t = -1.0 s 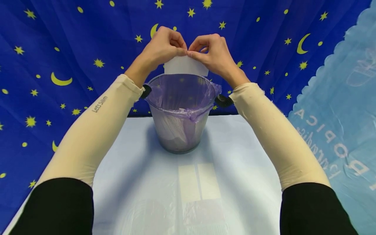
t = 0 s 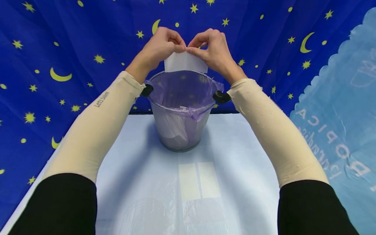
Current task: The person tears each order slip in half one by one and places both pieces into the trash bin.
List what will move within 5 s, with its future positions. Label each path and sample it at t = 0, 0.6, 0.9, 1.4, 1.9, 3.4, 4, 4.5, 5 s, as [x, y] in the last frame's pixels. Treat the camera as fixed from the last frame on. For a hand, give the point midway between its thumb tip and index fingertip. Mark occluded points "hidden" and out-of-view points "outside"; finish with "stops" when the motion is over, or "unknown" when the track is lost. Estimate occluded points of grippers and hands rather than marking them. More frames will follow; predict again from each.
white paper order slip: [186, 63] [190, 62] [191, 58] [198, 54] [208, 67] hidden hidden hidden hidden
left hand: [184, 48] [185, 53] [185, 55] [181, 58] [176, 62] [164, 70] [147, 70] [140, 77] [141, 93]
right hand: [186, 47] [188, 44] [186, 42] [188, 32] [202, 48] [210, 66] [223, 75] [228, 87] [226, 105]

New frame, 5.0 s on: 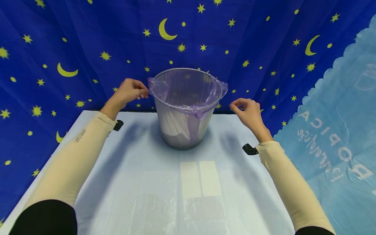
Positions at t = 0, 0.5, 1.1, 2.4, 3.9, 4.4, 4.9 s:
left hand: [146, 91] [148, 107] [152, 123] [151, 136] [182, 162] [184, 165] [185, 166]
right hand: [230, 105] [224, 120] [221, 136] [218, 143] [210, 147] stops

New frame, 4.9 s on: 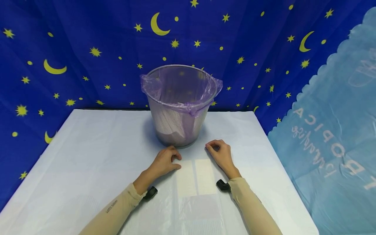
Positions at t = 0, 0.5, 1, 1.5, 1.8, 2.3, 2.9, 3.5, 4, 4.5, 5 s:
white paper order slip: [186, 178] [185, 179] [185, 175] [185, 166] [185, 166] [187, 164] [190, 163] [191, 151] [191, 152] [188, 158] [184, 166]
left hand: [180, 165] [179, 167] [178, 163] [174, 155] [175, 154] [175, 153] [177, 153] [176, 152] [176, 153] [178, 156] [180, 161]
right hand: [205, 145] [205, 145] [205, 145] [205, 145] [206, 145] [205, 145] [205, 145] [207, 145] [199, 147] [191, 154] [183, 162]

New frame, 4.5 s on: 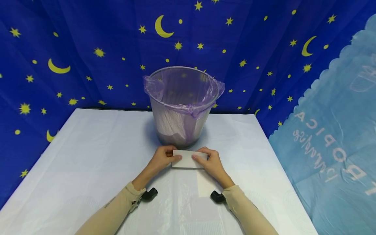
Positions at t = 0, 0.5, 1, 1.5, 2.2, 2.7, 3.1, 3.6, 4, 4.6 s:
white paper order slip: [189, 159] [185, 167] [184, 169] [184, 170] [184, 172] [183, 172] [183, 172] [183, 171] [184, 163] [185, 149]
left hand: [179, 157] [181, 162] [182, 165] [182, 164] [182, 164] [182, 164] [182, 164] [183, 162] [184, 154] [186, 140]
right hand: [192, 155] [184, 163] [184, 164] [184, 164] [184, 165] [184, 165] [183, 165] [184, 163] [185, 155] [187, 141]

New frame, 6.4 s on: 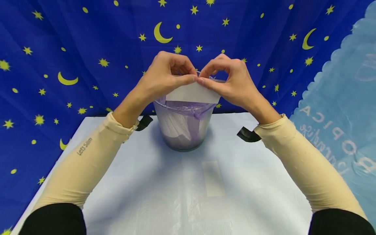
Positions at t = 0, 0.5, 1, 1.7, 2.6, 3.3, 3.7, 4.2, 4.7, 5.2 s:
white paper order slip: [193, 93] [192, 73] [188, 64] [190, 65] [192, 62] [211, 71] [213, 73] hidden hidden hidden
left hand: [195, 78] [192, 57] [187, 49] [187, 50] [185, 65] [175, 67] [171, 69] [171, 73] [152, 70] [138, 73]
right hand: [198, 79] [195, 58] [187, 49] [189, 50] [187, 51] [202, 55] [204, 59] [206, 64] [230, 67] [241, 74]

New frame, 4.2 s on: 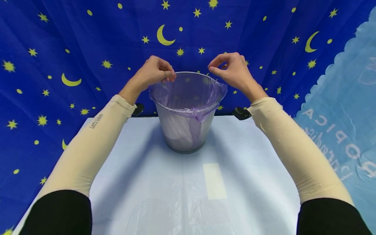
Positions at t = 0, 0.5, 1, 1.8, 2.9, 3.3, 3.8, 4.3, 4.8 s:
left hand: [174, 75] [155, 72] [140, 75] [144, 106] [153, 135] [153, 139] [153, 142] [152, 145] [160, 150]
right hand: [208, 67] [232, 69] [243, 77] [233, 110] [223, 139] [223, 141] [222, 142] [220, 145] [214, 149]

